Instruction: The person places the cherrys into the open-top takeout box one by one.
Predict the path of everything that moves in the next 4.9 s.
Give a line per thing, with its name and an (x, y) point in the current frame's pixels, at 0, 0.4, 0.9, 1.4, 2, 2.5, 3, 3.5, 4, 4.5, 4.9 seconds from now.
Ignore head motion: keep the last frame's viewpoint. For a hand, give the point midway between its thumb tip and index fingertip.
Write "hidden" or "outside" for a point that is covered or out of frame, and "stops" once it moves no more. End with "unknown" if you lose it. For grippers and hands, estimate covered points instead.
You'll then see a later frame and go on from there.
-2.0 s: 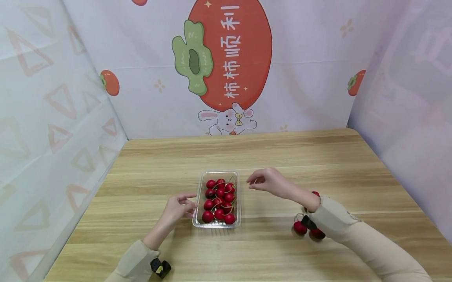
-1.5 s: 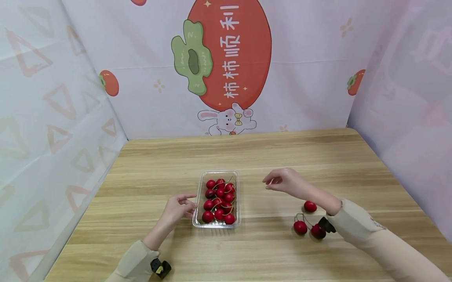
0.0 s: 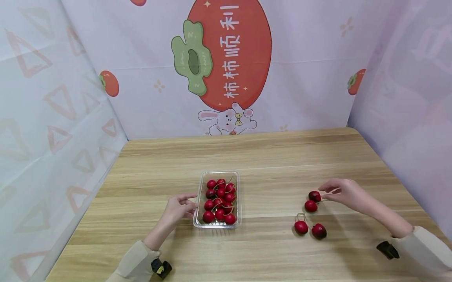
pair of red cherries on joined stems: (313, 201) (313, 201) (313, 201) (313, 201) (314, 203) (313, 200) (304, 195) (287, 192) (271, 188) (256, 189) (244, 192)
right hand: (323, 195) (330, 200) (330, 202) (330, 203) (329, 201) (328, 198) (318, 193) (302, 190) (286, 187) (270, 186) (257, 187)

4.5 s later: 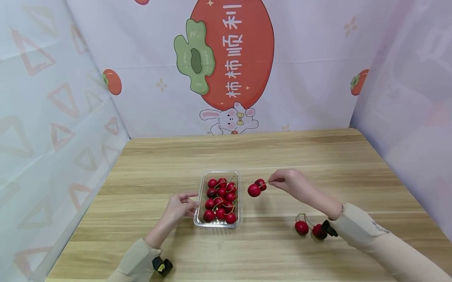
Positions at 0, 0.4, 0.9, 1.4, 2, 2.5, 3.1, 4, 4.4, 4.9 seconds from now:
pair of red cherries on joined stems: (257, 188) (245, 191) (232, 197) (227, 201) stops
right hand: (271, 185) (258, 187) (243, 191) (235, 196) (233, 198) (234, 200) (238, 197) (262, 196) (274, 198) (288, 204)

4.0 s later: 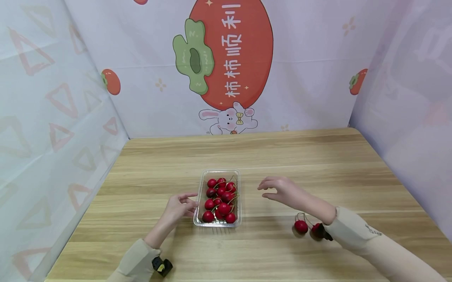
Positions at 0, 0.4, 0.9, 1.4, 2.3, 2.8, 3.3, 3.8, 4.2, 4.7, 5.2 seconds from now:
pair of red cherries on joined stems: (309, 230) (309, 230) (309, 230) (309, 230) (309, 230) (310, 229) (310, 228) (311, 227) (307, 228) (297, 227) (287, 220)
right hand: (261, 195) (273, 197) (287, 203) (297, 211) (300, 216) (300, 217) (300, 215) (300, 215) (300, 213) (299, 213) (293, 207)

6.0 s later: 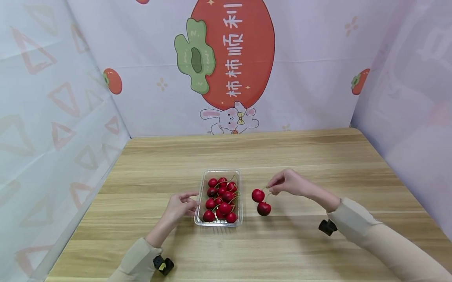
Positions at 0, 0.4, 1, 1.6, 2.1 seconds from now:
pair of red cherries on joined stems: (261, 202) (247, 193) (227, 184) (219, 184) hidden
right hand: (270, 191) (258, 183) (240, 177) (231, 178) unknown

